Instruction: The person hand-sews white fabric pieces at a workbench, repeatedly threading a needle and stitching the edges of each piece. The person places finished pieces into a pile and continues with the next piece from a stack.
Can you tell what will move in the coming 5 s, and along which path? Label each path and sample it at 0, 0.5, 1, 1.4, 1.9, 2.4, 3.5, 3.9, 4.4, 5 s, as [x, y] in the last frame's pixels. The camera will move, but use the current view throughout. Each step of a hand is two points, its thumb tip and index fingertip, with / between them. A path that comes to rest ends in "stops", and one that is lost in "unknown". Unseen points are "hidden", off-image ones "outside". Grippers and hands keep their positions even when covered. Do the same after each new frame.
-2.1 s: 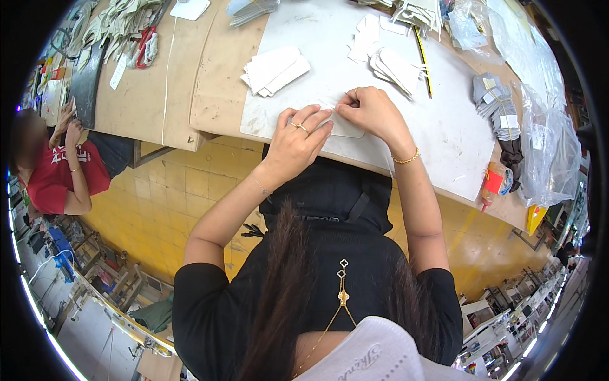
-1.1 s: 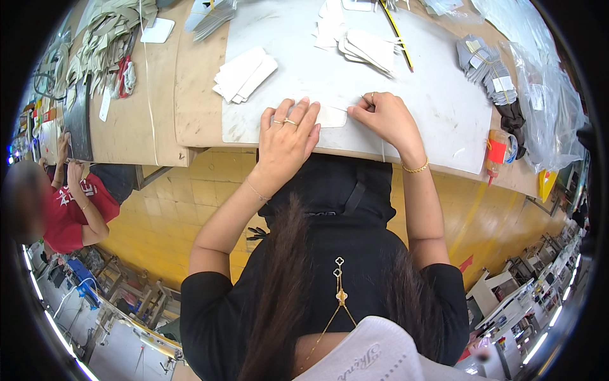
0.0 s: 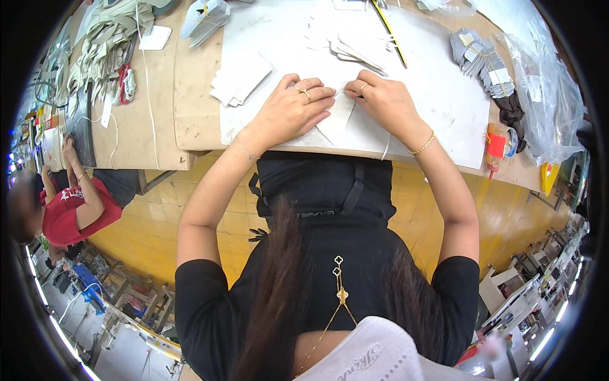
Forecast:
white fabric piece: [336, 118] [336, 120] [335, 120] [335, 120] [338, 108] [338, 104] [332, 108] [337, 106] stops
thin white tape strip: [387, 145] [385, 154] [384, 159] [384, 160] [381, 147] [377, 134] [339, 126] [343, 120] [354, 122] [368, 125]
dark thread snips: hidden hidden hidden hidden [394, 91] [364, 85] [396, 120] [396, 125] [397, 131] [397, 138]
left hand: [325, 113]/[331, 101] [325, 112]/[334, 103] [325, 111]/[337, 99] [324, 111]/[335, 101] [311, 105]/[317, 98] [316, 107]/[323, 96] [316, 107]/[328, 82] [323, 107]/[336, 84] [323, 110]/[337, 88] [330, 109]/[335, 91]
right hand: [351, 94]/[352, 90] [364, 105]/[355, 95] [372, 116]/[356, 99] [370, 117]/[355, 99] [349, 98]/[334, 83] [343, 86]/[345, 83] [350, 111]/[339, 90] [353, 107]/[344, 91] [373, 130]/[359, 113] [387, 140]/[390, 123]

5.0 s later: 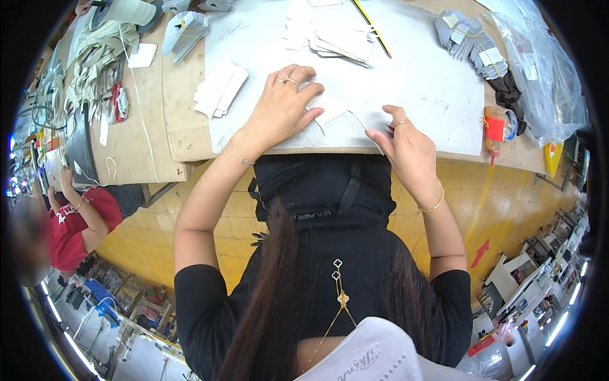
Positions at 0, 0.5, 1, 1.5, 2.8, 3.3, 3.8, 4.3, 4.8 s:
white fabric piece: [327, 107] [327, 121] [334, 126] hidden hidden hidden hidden hidden hidden
thin white tape strip: [358, 120] [350, 119] [349, 119] [409, 131] [341, 113] [329, 119] [354, 117] [361, 149] [355, 148]
dark thread snips: [389, 130] [363, 127] [371, 122] [446, 100] [361, 72] [355, 110] [406, 119] [352, 111] [350, 111]
left hand: [318, 108]/[321, 90] [320, 114]/[319, 107] [324, 121]/[322, 115] [288, 50]/[273, 26] [320, 91]/[321, 91] [316, 120]/[318, 90] [301, 129]/[300, 104] [311, 139]/[311, 124] [311, 140]/[311, 124]
right hand: [380, 133]/[381, 116] [363, 136]/[364, 118] [367, 121]/[369, 108] [433, 98]/[437, 80] [312, 58]/[310, 46] [316, 90]/[317, 109] [382, 104]/[375, 114] [325, 110]/[330, 119] [327, 110]/[333, 121]

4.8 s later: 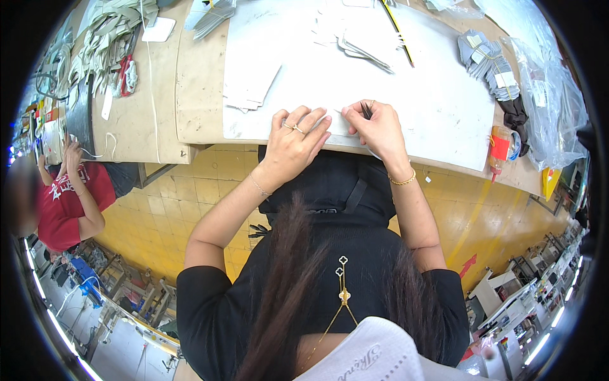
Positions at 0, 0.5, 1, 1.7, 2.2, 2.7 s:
white fabric piece: [337, 126] [341, 125] [346, 127] [357, 127] stops
thin white tape strip: [367, 150] [358, 122] [359, 123] [396, 144] [398, 156] hidden
dark thread snips: [366, 112] [391, 125] hidden hidden hidden hidden
left hand: [324, 136]/[327, 120] [323, 134]/[328, 116] [333, 138]/[348, 114] [346, 120]/[358, 110] [346, 122]/[355, 112] [345, 114]/[357, 92]
right hand: [345, 109]/[348, 120] [365, 121]/[374, 129] [366, 124]/[375, 130] [366, 97]/[376, 97] [387, 120]/[376, 102] [384, 120]/[375, 101]

